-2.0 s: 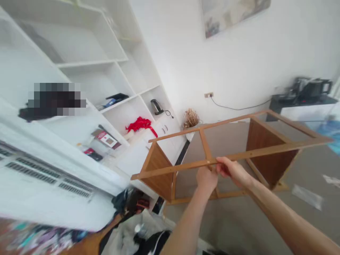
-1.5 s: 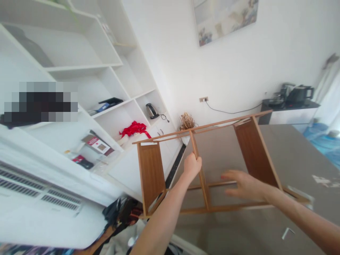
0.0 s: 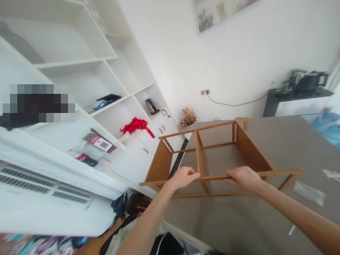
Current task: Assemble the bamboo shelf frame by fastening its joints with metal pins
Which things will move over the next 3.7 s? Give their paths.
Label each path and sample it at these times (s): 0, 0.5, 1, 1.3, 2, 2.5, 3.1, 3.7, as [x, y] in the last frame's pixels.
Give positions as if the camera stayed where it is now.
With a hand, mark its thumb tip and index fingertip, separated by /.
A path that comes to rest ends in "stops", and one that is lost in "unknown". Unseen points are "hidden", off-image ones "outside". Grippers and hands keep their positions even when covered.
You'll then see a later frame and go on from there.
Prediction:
bamboo shelf frame: [202, 160] [205, 164] [208, 160] [211, 162] [214, 161] stops
small metal hex key: [292, 229] [292, 229] [292, 229] [303, 241] [295, 180] [295, 177] [297, 177] [296, 180]
left hand: [200, 173]/[196, 178] [202, 182]/[200, 184] [218, 177]/[216, 169] [268, 176]/[256, 169] [276, 176]/[257, 176] [276, 175]/[256, 176] [272, 177]/[257, 176] [296, 189]/[286, 196]
right hand: [225, 180]/[232, 181] [271, 203]/[262, 200] [294, 222]/[285, 224] [307, 232]/[296, 232] [291, 179]/[284, 183] [291, 178]/[284, 181] [287, 175]/[285, 182] [288, 174]/[284, 180]

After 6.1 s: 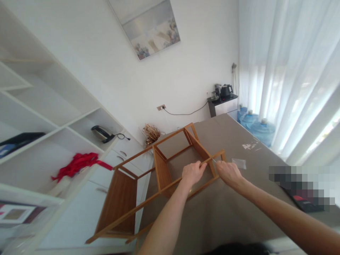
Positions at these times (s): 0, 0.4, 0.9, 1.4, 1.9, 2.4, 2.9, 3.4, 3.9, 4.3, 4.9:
small metal hex key: [215, 161] [215, 162] [215, 162] [212, 162] [213, 163] [214, 163] [211, 161] [210, 161] [210, 162] [213, 162] [215, 169]
left hand: [206, 165]/[200, 169] [205, 164]/[199, 169] [205, 164]/[198, 169] [205, 165]/[199, 169] [205, 165]/[199, 168] [205, 165]/[199, 168] [205, 164]/[199, 169] [205, 165]/[198, 169] [204, 165]/[198, 168] [208, 169]/[208, 171] [216, 174]/[217, 180]
right hand: [221, 167]/[219, 170] [217, 168]/[216, 171] [215, 166]/[217, 171] [212, 164]/[210, 165] [212, 168]/[209, 164] [212, 168]/[210, 165] [213, 165]/[210, 161] [210, 167]/[209, 161] [209, 167]/[208, 164] [213, 165]/[211, 169] [220, 170]/[216, 168]

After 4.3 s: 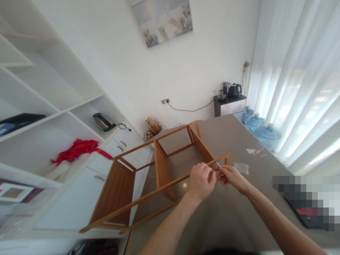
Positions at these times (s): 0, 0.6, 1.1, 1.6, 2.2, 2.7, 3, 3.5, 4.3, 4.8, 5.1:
small metal hex key: [218, 166] [220, 174] [222, 169] [216, 170] [214, 167] [215, 168] [214, 167] [213, 166] [216, 166] stops
left hand: [213, 173]/[212, 175] [221, 179]/[221, 186] [208, 163]/[209, 165] [210, 164]/[207, 169] [210, 164]/[207, 170] [210, 164]/[207, 170] [210, 164]/[207, 170] [207, 165]/[208, 172] [215, 170]/[217, 173] [222, 172]/[223, 176] [208, 160]/[209, 163]
right hand: [218, 169]/[216, 173] [226, 176]/[222, 173] [223, 170]/[223, 173] [217, 165]/[218, 167] stops

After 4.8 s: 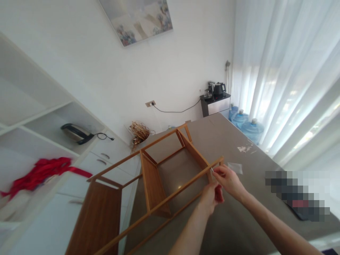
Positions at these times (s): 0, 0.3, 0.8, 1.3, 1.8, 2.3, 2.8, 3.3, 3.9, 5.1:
left hand: [219, 180]/[221, 185] [204, 171]/[205, 174] [212, 186]/[215, 183] [213, 185]/[215, 183] [212, 183]/[213, 186] [208, 176]/[210, 181] [210, 178]/[214, 185] [207, 173]/[208, 172] [207, 172]/[208, 170] [206, 167]/[207, 180]

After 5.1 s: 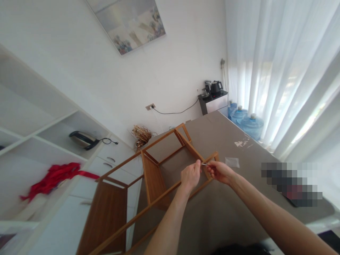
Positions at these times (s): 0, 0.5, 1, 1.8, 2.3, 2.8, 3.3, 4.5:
left hand: [198, 161]/[201, 173] [200, 162]/[201, 173] [200, 162]/[201, 173] [200, 163]/[202, 171] [201, 164]/[203, 167] [207, 160]/[209, 163] [203, 164]/[205, 167] [212, 174]/[212, 179]

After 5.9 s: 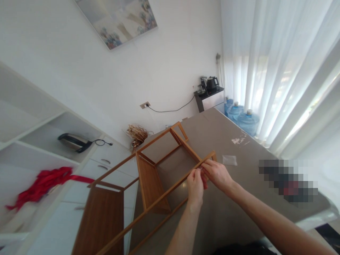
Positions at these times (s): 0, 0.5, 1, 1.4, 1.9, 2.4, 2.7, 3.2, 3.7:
small metal hex key: hidden [205, 167] [205, 165] [204, 165] [203, 166] [205, 171] [204, 171] [215, 180] [224, 187]
right hand: [204, 169]/[202, 171] [208, 166]/[206, 173] [206, 163]/[205, 165] [205, 166]/[203, 166] [205, 165]/[205, 164] [206, 174]/[208, 179] [206, 171]/[207, 179] [207, 173]/[211, 179] [224, 187]/[226, 194]

